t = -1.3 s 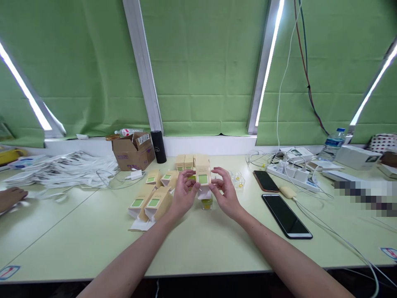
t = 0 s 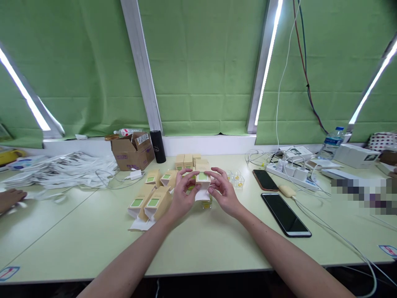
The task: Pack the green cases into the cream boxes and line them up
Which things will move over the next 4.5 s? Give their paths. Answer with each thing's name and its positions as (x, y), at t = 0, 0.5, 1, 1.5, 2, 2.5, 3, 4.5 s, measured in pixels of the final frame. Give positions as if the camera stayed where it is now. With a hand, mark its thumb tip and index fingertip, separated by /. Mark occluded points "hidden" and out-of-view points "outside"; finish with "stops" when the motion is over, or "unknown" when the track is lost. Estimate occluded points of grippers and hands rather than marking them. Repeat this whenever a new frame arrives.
left hand: (199, 184)/(199, 174) (200, 185)/(200, 175) (201, 186)/(201, 176) (199, 195)/(202, 172) (206, 194)/(200, 170) (201, 188)/(198, 172) (198, 187)/(195, 173) (201, 186)/(198, 176)

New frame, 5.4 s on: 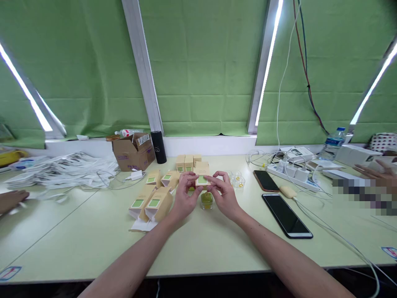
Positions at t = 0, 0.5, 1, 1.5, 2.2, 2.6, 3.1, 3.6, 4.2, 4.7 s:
cream cardboard box with green label: (202, 175) (204, 166) (197, 169) (194, 176) (199, 188) (199, 192) (200, 193) (201, 193) (198, 198) (202, 200)
green case with clear cover and yellow ring: (207, 200) (207, 200) (207, 200) (206, 201) (215, 193) (215, 193) (215, 192) (215, 192) (216, 192) (219, 174)
left hand: (201, 185)/(199, 180) (200, 186)/(199, 171) (195, 181)/(188, 167) (190, 177)/(186, 171) (195, 188)/(195, 178) (198, 190)/(196, 178) (197, 187)/(199, 190) (196, 185)/(200, 182) (197, 185)/(197, 180) (197, 188)/(199, 178)
right hand: (209, 185)/(204, 178) (207, 188)/(204, 173) (206, 196)/(205, 174) (209, 193)/(206, 193) (216, 200)/(214, 192) (216, 200)/(215, 192) (216, 200)/(215, 193) (216, 199)/(214, 192) (216, 199)/(215, 192) (218, 175)/(218, 170)

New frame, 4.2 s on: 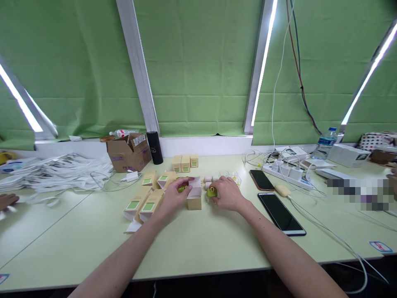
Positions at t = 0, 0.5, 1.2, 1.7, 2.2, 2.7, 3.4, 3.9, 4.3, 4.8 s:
cream cardboard box with green label: (194, 199) (199, 201) stops
green case with clear cover and yellow ring: (212, 192) (215, 174) (207, 181) (204, 191) (201, 195) (201, 197) (200, 199) (200, 199) (200, 199) hidden
left hand: (194, 186)/(193, 180) (194, 188)/(196, 179) (193, 192)/(198, 178) (192, 194)/(197, 178) (194, 193)/(198, 177) (194, 193)/(198, 177) (194, 192)/(197, 178) (196, 192)/(197, 180) stops
right hand: (213, 199)/(212, 192) (214, 176)/(214, 171) (206, 186)/(206, 178) (206, 196)/(205, 189) (206, 192)/(204, 195) (204, 194)/(203, 197) (207, 184)/(205, 187) (209, 189)/(208, 180) (205, 191)/(206, 181) (202, 194)/(204, 182)

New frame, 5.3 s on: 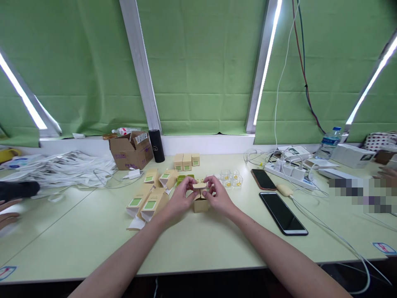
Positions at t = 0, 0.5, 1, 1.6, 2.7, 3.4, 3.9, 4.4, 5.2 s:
left hand: (199, 191)/(196, 187) (196, 193)/(195, 192) (193, 192)/(194, 193) (194, 199)/(195, 199) (192, 200)/(193, 203) (188, 192)/(195, 190) (186, 193)/(190, 196) (190, 196)/(191, 202) (198, 194)/(200, 183)
right hand: (204, 193)/(204, 185) (209, 194)/(206, 192) (207, 195)/(207, 195) (208, 199)/(207, 198) (210, 201)/(210, 204) (210, 202)/(207, 192) (213, 194)/(212, 189) (214, 195)/(210, 189) (216, 201)/(214, 200)

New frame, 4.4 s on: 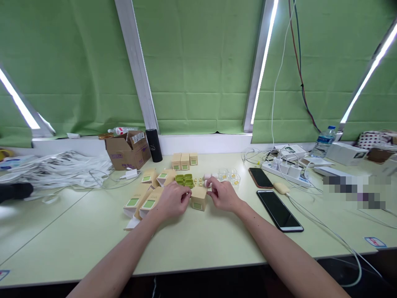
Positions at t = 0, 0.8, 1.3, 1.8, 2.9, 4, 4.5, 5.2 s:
cream cardboard box with green label: (198, 199) (201, 198) (201, 197) (198, 162) (194, 161) stops
left hand: (187, 196)/(189, 201) (196, 193)/(198, 183) (197, 199)/(208, 188) (195, 163)/(201, 154) (201, 177)/(199, 170) (201, 174)/(198, 168) (201, 173)/(198, 167) (187, 184)/(187, 185)
right hand: (212, 194)/(208, 188) (214, 200)/(212, 199) (214, 202)/(213, 204) stops

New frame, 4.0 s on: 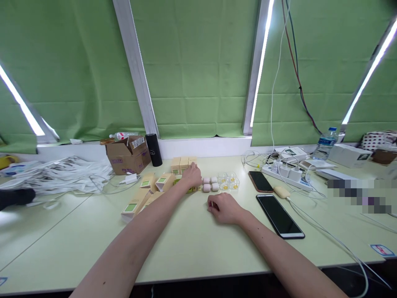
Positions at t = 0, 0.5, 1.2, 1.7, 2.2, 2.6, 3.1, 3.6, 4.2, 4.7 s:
green case shell: hidden hidden (189, 189) (188, 189) (196, 185) (207, 190) (206, 190) (203, 189) (204, 192) (204, 197)
left hand: (201, 179)/(197, 172) (201, 178)/(197, 171) (186, 189)/(186, 190) (181, 195)/(184, 200) (184, 196)/(190, 197) (197, 197)/(202, 199) (198, 196)/(204, 187) (199, 189)/(198, 188) (199, 188)/(200, 200) (198, 202)/(209, 188)
right hand: (212, 209)/(211, 210) (212, 209)/(211, 210) (212, 210)/(211, 211) (212, 209)/(211, 211) (211, 200)/(207, 190) (210, 198)/(207, 184) (209, 197)/(209, 183) (207, 199)/(205, 183) (206, 200)/(205, 187) (205, 201)/(204, 191)

